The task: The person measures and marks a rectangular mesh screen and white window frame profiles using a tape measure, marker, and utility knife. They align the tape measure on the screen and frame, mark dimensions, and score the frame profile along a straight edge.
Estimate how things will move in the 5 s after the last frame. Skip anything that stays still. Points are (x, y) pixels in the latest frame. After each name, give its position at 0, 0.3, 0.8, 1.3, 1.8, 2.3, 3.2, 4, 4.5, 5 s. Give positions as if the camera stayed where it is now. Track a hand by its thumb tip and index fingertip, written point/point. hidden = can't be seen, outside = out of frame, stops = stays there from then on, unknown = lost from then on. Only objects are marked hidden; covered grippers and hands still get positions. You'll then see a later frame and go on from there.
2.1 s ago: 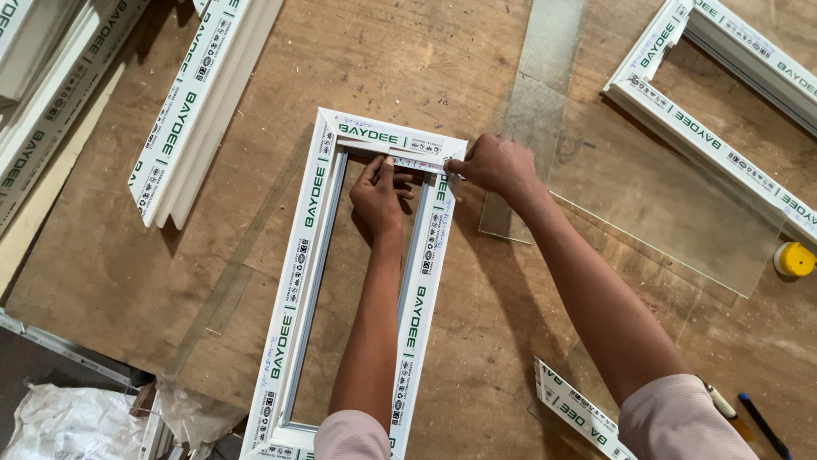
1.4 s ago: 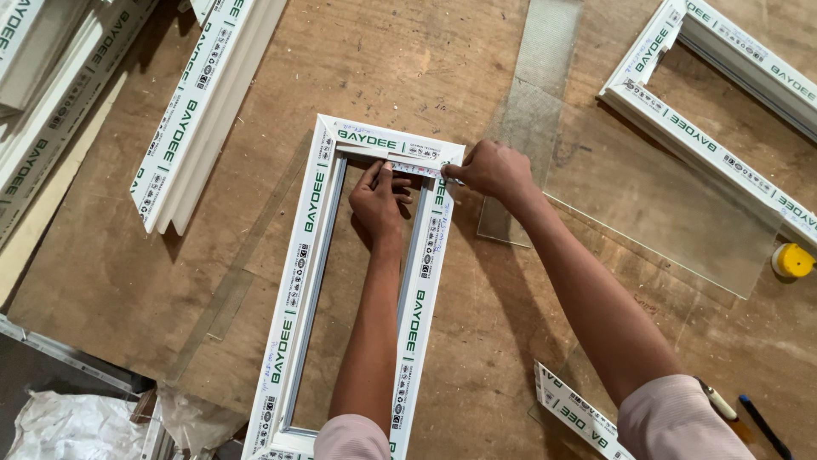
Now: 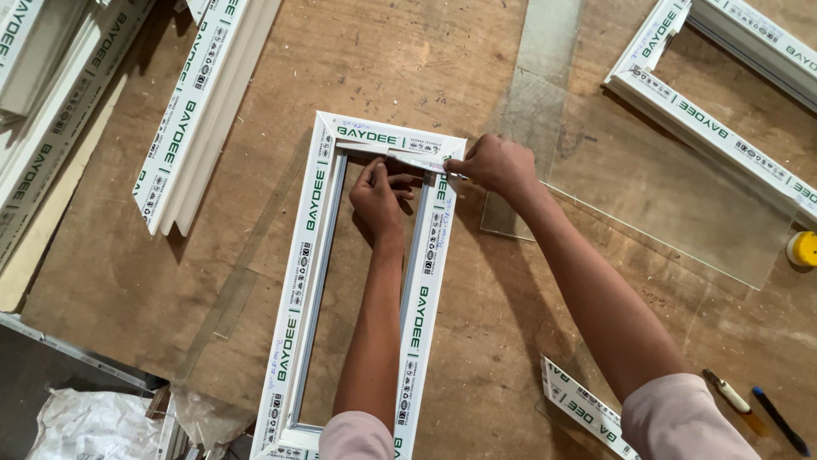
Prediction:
yellow tape measure with wrist strap: (440, 165) (442, 164) (511, 303) (578, 426) outside outside outside outside outside outside
white profile strip with mitered end: (588, 411) (588, 411) (588, 411) (588, 411) (575, 425) outside outside outside stops
black marker with blue end: (779, 420) (779, 420) (779, 420) (779, 420) (779, 420) (779, 420) (779, 420) (779, 420) (786, 452) outside
left hand: (382, 162)/(386, 155) (382, 164)/(386, 155) (382, 167)/(387, 154) (466, 322)/(458, 301) (543, 441)/(550, 402) outside outside outside outside outside
right hand: (444, 167)/(476, 178) (446, 166)/(473, 174) (499, 292)/(508, 294) (569, 419)/(568, 418) outside outside outside outside (768, 453)/(778, 441) outside

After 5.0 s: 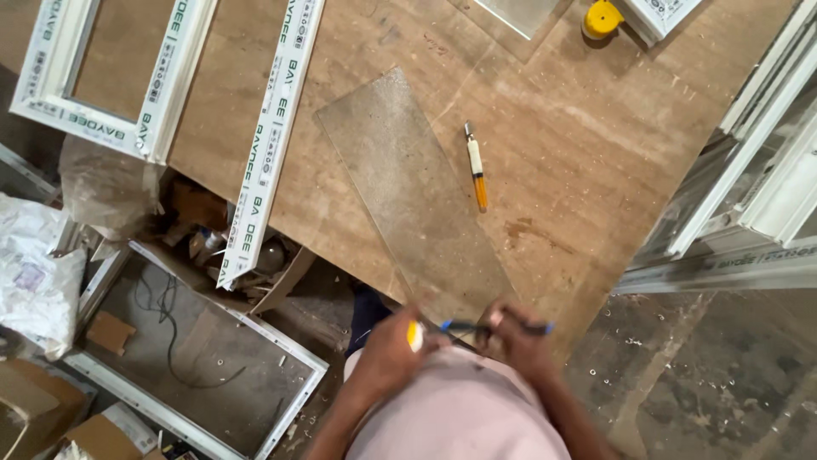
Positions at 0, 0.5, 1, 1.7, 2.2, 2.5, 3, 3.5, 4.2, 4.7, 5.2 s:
yellow tape measure with wrist strap: (415, 336) hidden hidden hidden hidden hidden (406, 292) (424, 273) (422, 275) (409, 275) (410, 277)
black marker with blue end: (498, 328) (683, 363) (515, 312) (517, 309) (530, 308) (489, 310) (529, 258) (536, 243) (538, 246) (545, 251) (535, 250)
black and blue marker cap: (454, 327) (400, 343) (424, 315) (399, 233) (364, 193) stops
left hand: (441, 335)/(427, 304) (416, 346)/(396, 355) (433, 315)/(423, 307) (404, 236)/(393, 227) (406, 248)/(382, 209) (459, 322)/(457, 262) (413, 292)/(400, 289) (431, 273)/(420, 272) stops
right hand: (495, 314)/(489, 317) (623, 334)/(607, 316) (490, 298)/(493, 290) (496, 294)/(496, 287) (506, 293)/(502, 285) (462, 315)/(471, 309) (507, 249)/(519, 248) (504, 230)/(516, 233) (503, 234)/(516, 234) (514, 236)/(518, 228) (502, 229)/(508, 226)

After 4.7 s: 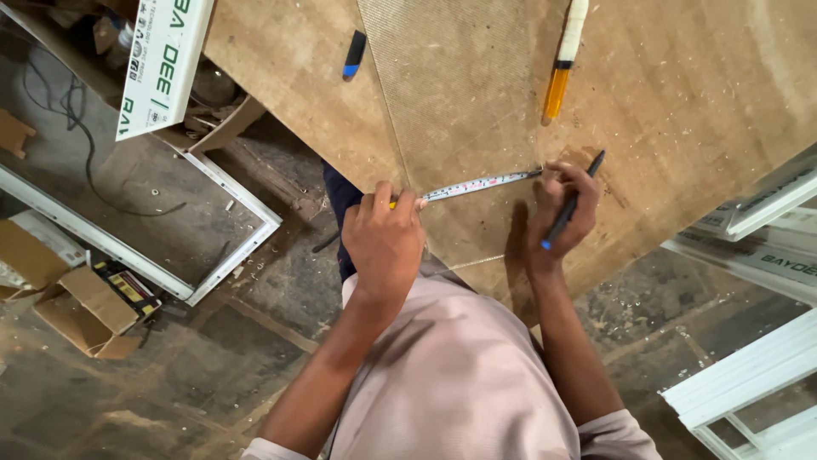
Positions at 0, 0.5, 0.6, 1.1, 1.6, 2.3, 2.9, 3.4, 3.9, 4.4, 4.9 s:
black marker with blue end: (572, 201) (558, 193) (559, 190) (557, 192) (562, 195) (564, 201) (558, 202) (511, 248) (505, 234) stops
left hand: (419, 201)/(412, 203) (419, 206)/(412, 201) (421, 209)/(417, 197) (439, 199)/(425, 203) stops
right hand: (551, 182)/(559, 172) (536, 167)/(547, 166) (537, 164)/(545, 166) (535, 165)/(545, 165) (547, 173)/(551, 165) (540, 176)/(553, 166) (543, 174)/(548, 170) (501, 227)/(510, 211) (480, 209)/(488, 205) stops

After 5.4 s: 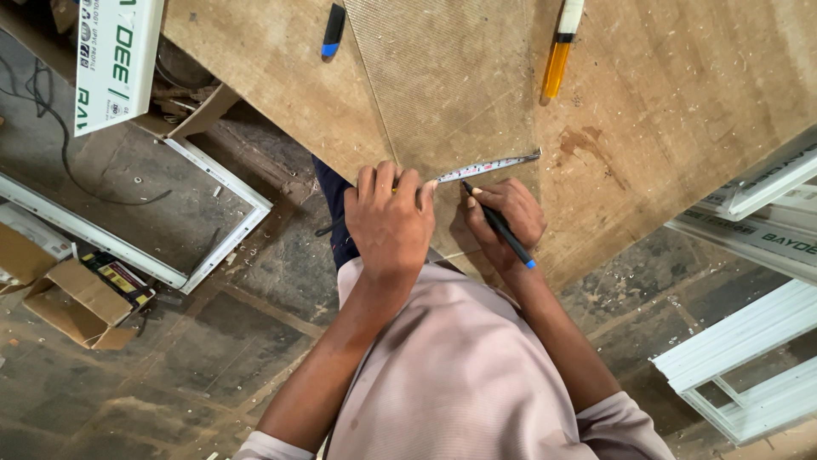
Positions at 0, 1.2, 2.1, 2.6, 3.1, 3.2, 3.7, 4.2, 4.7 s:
yellow tape measure with wrist strap: (396, 190) (392, 189) (353, 210) (321, 178) (263, 103) (249, 109) (223, 6) outside outside
black marker with blue end: (499, 226) (502, 228) (529, 215) (526, 205) (431, 151) (422, 159) (461, 21) outside outside
left hand: (435, 184)/(417, 189) (433, 182)/(413, 187) (358, 171)/(362, 185) (344, 158)/(345, 160) (288, 90)/(286, 95) (280, 96)/(278, 97) (254, 5)/outside outside outside
right hand: (471, 199)/(478, 193) (473, 195)/(481, 194) (499, 188)/(505, 189) (499, 177)/(499, 168) (419, 126)/(426, 106) (406, 128)/(416, 106) outside outside outside

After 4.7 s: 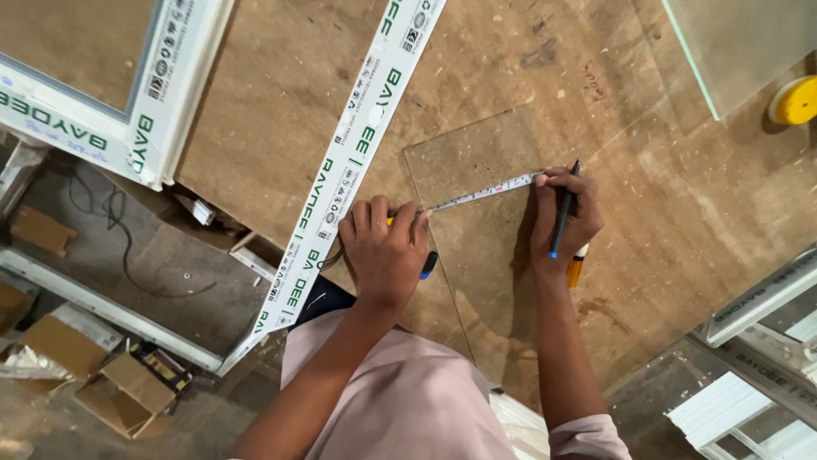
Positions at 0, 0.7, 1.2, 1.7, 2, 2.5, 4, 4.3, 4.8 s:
yellow tape measure with wrist strap: (392, 220) (396, 229) (393, 223) (392, 220) (392, 219) (391, 219) (378, 231) (371, 230) (333, 233)
black marker with blue end: (563, 211) (566, 205) (509, 248) (509, 237) (509, 234) (503, 234) (535, 240) (552, 244) (535, 318)
left hand: (428, 213)/(417, 209) (428, 212)/(420, 207) (422, 209)/(414, 203) (421, 206)/(413, 201) (422, 204)/(413, 199) (422, 204)/(413, 201) (403, 212)/(392, 207) (385, 222)/(377, 202) (437, 285)/(421, 258)
right hand: (543, 177)/(553, 180) (548, 187)/(560, 179) (486, 219)/(493, 209) (481, 206)/(489, 205) (480, 204)/(487, 202) (474, 204)/(481, 202) (499, 206)/(508, 206) (518, 209)/(525, 207) (508, 288)/(509, 267)

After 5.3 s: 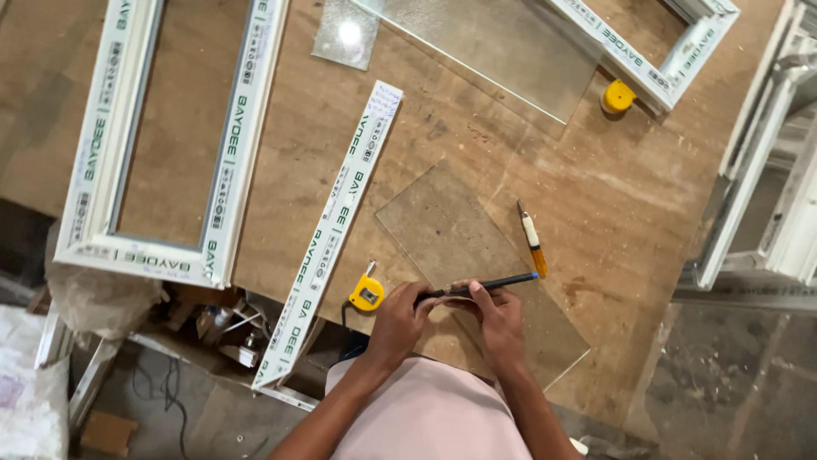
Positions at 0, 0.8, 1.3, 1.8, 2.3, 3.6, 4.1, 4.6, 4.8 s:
white profile strip with mitered end: (332, 234) (332, 234) (332, 234) (277, 260) (403, 260) (393, 279) (386, 269) (386, 266) (393, 269)
black marker with blue end: (485, 285) (488, 298) (518, 244) (534, 207) stops
white and orange cutter: (531, 238) (531, 238) (531, 238) (482, 220) (531, 308) (507, 365) (491, 357) stops
left hand: (437, 302)/(429, 291) (445, 316)/(445, 310) (452, 314)/(436, 293) (301, 261)/(260, 252) (420, 245)/(359, 236) (417, 284)/(388, 250) (425, 259)/(410, 216) (406, 256)/(363, 231) (402, 259)/(385, 223)
right hand: (475, 288)/(461, 288) (460, 303)/(438, 299) (503, 262)/(502, 268) (488, 243)/(489, 228) (522, 320)/(518, 305) (490, 375)/(505, 366) (477, 379)/(488, 362) (478, 372)/(487, 357) (483, 369)/(491, 356)

